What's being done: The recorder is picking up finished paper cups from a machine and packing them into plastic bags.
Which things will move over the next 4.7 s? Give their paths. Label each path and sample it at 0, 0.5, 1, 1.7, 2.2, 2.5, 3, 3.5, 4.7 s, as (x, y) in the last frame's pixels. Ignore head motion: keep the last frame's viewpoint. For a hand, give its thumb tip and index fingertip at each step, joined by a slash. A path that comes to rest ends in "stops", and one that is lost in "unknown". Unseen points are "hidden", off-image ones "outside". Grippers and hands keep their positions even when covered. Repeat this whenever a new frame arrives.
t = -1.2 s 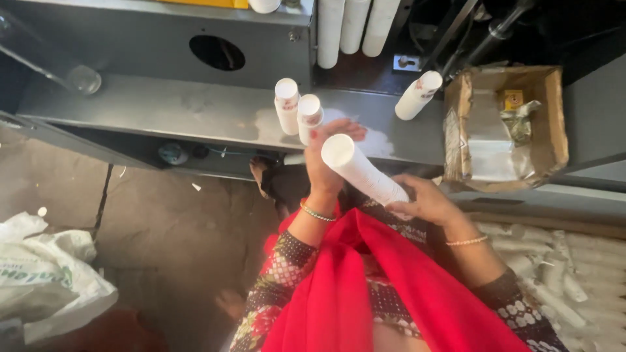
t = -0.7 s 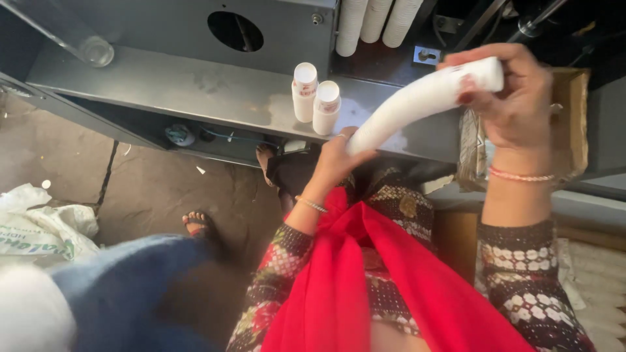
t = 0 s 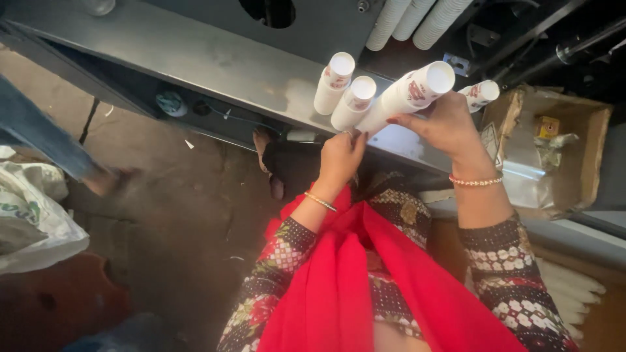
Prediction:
tall stack of white paper cups: (403, 100) (413, 93) (440, 89) (424, 118) (427, 116) (427, 114) (488, 83) (445, 104) (445, 104)
short stack of white paper cups: (477, 96) (477, 96) hidden hidden hidden hidden (406, 126) stops
left hand: (365, 134)/(359, 135) (378, 125)/(374, 138) (381, 129)/(376, 146) (382, 145)/(371, 158) (394, 138)/(385, 154) (397, 140)/(390, 152) (393, 138)/(387, 157) (383, 155)/(376, 168) (426, 169)/(422, 170)
right hand: (393, 122)/(402, 94) (393, 117)/(403, 92) (410, 115)/(427, 88) (410, 139)/(423, 117) (405, 139)/(416, 120) (404, 138)/(413, 118) (432, 115)/(449, 86) (474, 123)/(481, 119) (460, 203)/(452, 197)

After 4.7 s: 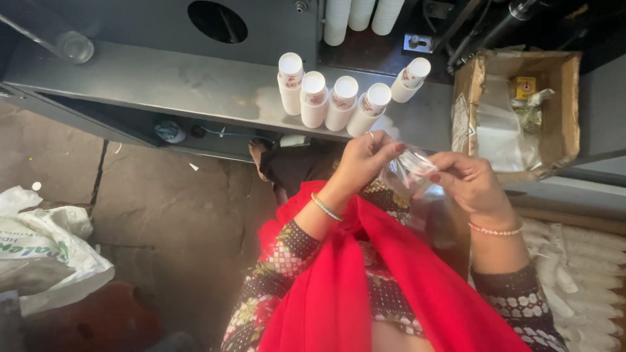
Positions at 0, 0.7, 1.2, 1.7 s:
short stack of white paper cups: (369, 110) (369, 110) (369, 110) (370, 155)
clear plastic bag: (411, 174) (397, 187) (408, 157) (386, 146)
left hand: (400, 150)/(397, 152) (384, 159)/(384, 168) (384, 148)/(386, 144) (348, 146)/(348, 144)
right hand: (436, 178)/(427, 173) (400, 162)/(400, 165) (402, 123)/(404, 123) (374, 132)/(373, 126)

